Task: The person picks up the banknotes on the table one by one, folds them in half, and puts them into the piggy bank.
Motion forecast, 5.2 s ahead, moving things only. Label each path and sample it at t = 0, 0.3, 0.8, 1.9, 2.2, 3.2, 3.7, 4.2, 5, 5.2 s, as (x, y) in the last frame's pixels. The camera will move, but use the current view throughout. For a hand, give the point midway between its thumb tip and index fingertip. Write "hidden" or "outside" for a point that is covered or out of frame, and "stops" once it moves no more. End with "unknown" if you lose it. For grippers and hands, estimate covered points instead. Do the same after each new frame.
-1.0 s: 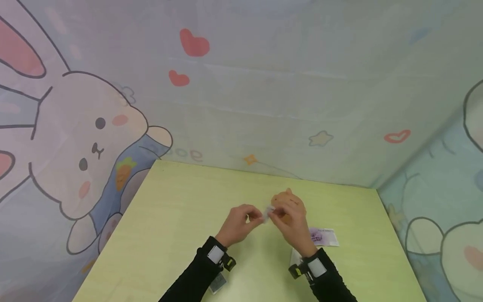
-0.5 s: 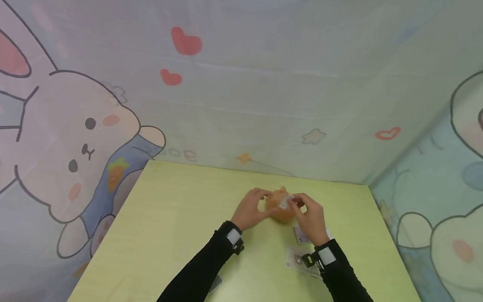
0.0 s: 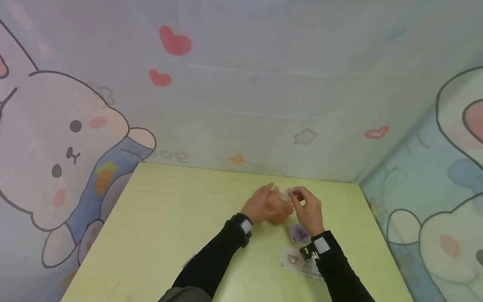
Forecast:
left hand: (282, 194) (286, 198) (285, 199) (285, 198) (288, 201) (286, 198) (291, 200) (286, 194) (228, 211) (217, 226)
right hand: (293, 189) (292, 188) (289, 188) (286, 193) (287, 197) (286, 196) (287, 201) (289, 198) (274, 206) (270, 209)

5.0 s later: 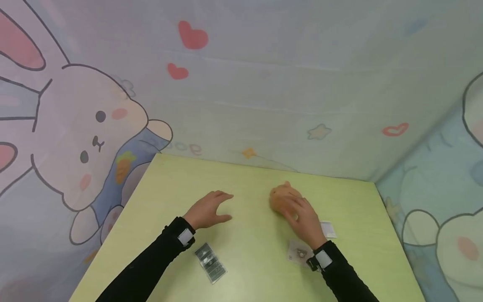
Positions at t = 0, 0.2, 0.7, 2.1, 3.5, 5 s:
dark green banknote: (210, 262) (210, 262) (212, 265) (229, 233) (252, 223) (262, 218)
left hand: (239, 203) (228, 217) (218, 238) (225, 217) (241, 208) (248, 210)
right hand: (285, 200) (280, 203) (275, 220) (270, 221) (273, 208) (279, 204)

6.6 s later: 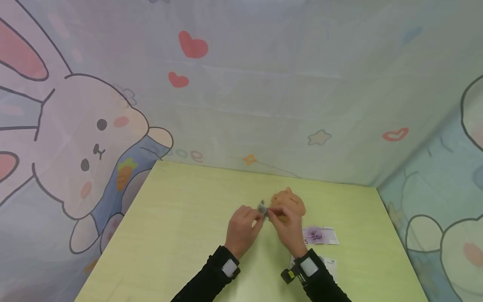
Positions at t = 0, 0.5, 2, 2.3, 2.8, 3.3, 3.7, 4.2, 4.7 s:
left hand: (267, 213) (268, 213) (270, 203) (270, 205) (269, 205) (266, 205) (264, 205) (261, 206) (261, 208)

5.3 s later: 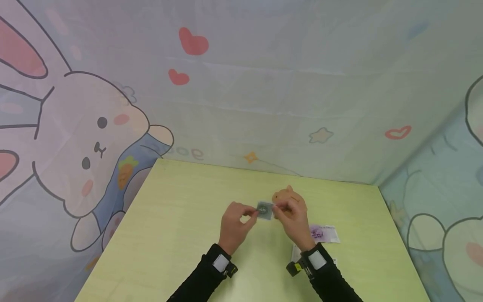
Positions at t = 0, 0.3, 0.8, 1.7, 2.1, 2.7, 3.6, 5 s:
left hand: (262, 208) (261, 209) (263, 209) (267, 208) (268, 209) (265, 198) (268, 200) (265, 205)

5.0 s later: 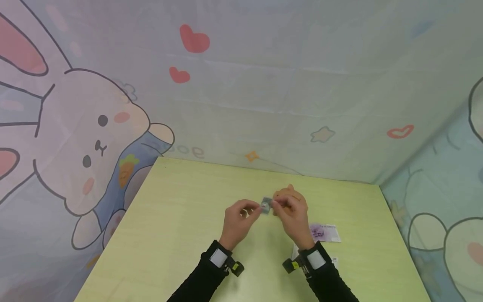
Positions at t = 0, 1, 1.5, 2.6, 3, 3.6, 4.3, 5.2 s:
dark green banknote: (266, 206) (269, 204) (269, 205) (268, 209) (267, 207) (269, 205) (272, 212) (297, 202)
left hand: (265, 204) (268, 207) (269, 208) (272, 201) (270, 202) (270, 205) (273, 213) (291, 194)
right hand: (277, 198) (277, 200) (277, 200) (276, 201) (275, 201) (276, 200) (279, 208) (303, 196)

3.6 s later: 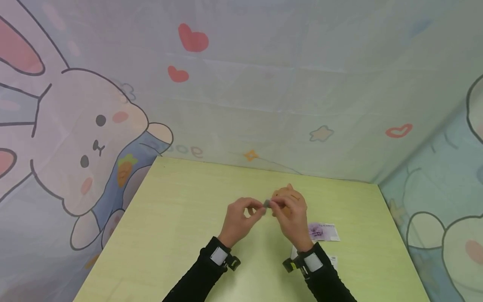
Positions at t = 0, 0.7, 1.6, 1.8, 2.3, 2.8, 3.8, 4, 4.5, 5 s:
dark green banknote: (267, 205) (270, 212) (296, 202) (297, 197) (298, 194) (295, 192) (293, 193) (294, 194) hidden hidden
left hand: (268, 204) (272, 212) (290, 193) (293, 191) (301, 198) (300, 193) (300, 194) (300, 194) (298, 191) (298, 191)
right hand: (275, 199) (278, 207) (302, 196) (304, 192) (305, 188) (301, 188) (300, 189) (299, 191) (299, 192) (299, 196)

